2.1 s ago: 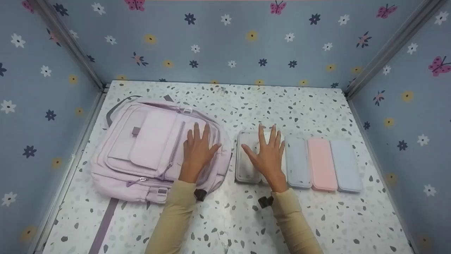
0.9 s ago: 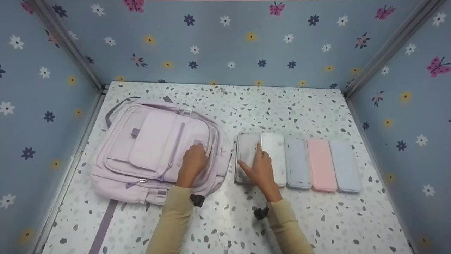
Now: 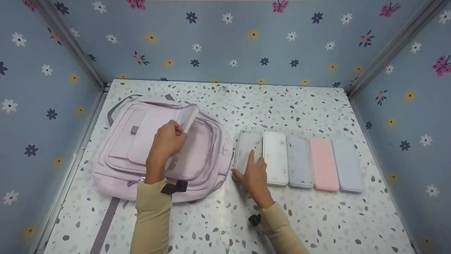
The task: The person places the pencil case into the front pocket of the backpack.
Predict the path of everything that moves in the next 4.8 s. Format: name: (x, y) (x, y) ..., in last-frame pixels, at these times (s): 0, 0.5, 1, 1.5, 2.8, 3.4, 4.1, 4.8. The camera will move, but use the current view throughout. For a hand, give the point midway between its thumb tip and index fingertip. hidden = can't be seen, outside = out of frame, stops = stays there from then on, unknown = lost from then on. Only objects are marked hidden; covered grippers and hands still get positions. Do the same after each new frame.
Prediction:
grey pencil case: (248, 157) (248, 156) (248, 154) (250, 150) (220, 144) (202, 147) (195, 142) (187, 138)
left hand: (177, 130) (167, 124) (163, 122) (158, 123) (160, 124) (163, 125) stops
right hand: (239, 157) (234, 162) (235, 161) (243, 158) (224, 156) (209, 157) (207, 146) (190, 141)

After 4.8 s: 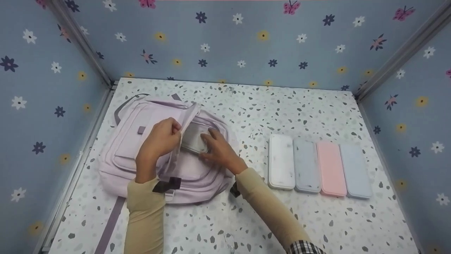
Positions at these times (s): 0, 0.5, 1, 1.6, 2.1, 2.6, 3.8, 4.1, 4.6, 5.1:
grey pencil case: (195, 140) (193, 138) (192, 138) (186, 138) stops
left hand: (174, 128) (173, 127) (173, 127) (172, 128) (172, 128) (161, 125) (151, 123) (150, 123) (149, 125) (148, 127)
right hand: (196, 142) (198, 140) (200, 138) (191, 135) (202, 133) (216, 134) (274, 158) (277, 161) (268, 170) (270, 169)

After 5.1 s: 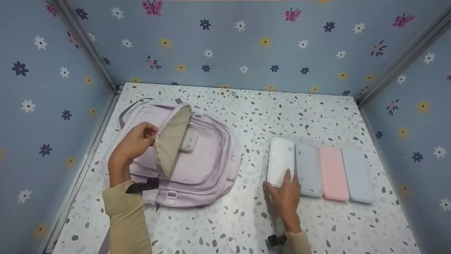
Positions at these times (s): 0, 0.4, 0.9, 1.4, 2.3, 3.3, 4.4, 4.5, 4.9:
white pencil case: (281, 163) (280, 155) (270, 148) (256, 146) (218, 163) (199, 171) (189, 167) stops
right hand: (272, 173) (276, 166) (270, 161) (258, 160) (230, 173) (209, 177) (191, 167) (190, 167) (187, 166)

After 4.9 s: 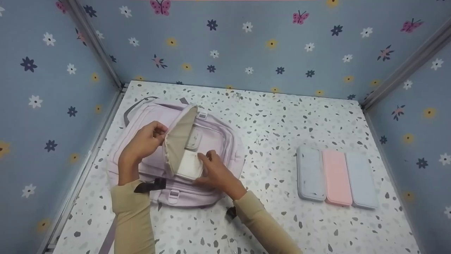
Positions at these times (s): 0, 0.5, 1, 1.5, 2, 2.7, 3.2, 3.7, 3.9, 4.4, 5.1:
right hand: (191, 165) (196, 163) (186, 162) (194, 159) (211, 152) (238, 150) (255, 151) (272, 152) (277, 155) (294, 160) (308, 171)

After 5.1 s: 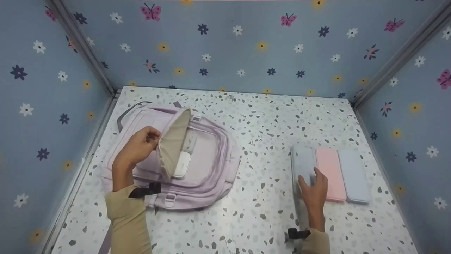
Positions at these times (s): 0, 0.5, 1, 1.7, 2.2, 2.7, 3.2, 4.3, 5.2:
blue-grey patterned pencil case: (304, 171) (304, 170) (304, 168) (304, 168) (302, 166) (302, 163) (301, 161) (289, 148) (264, 144)
right hand: (302, 169) (304, 173) (297, 177) (297, 179) (298, 175) (300, 173) (300, 172) (290, 160) (271, 155)

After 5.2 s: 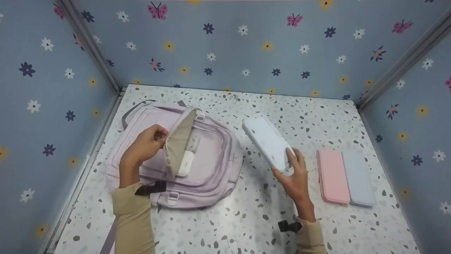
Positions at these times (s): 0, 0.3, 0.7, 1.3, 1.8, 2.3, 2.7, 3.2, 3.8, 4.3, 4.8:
blue-grey patterned pencil case: (268, 144) (259, 145) (244, 147) (220, 150) (213, 146) (209, 144) (203, 142) (198, 140) stops
left hand: (162, 133) (162, 134) (163, 134) (166, 135) (168, 134) (175, 133) (178, 134) (177, 134) (178, 134) (180, 134) (175, 134)
right hand: (275, 155) (266, 155) (253, 156) (232, 156) (224, 150) (220, 146) (207, 143) (199, 138) (209, 145) (202, 141) (217, 141)

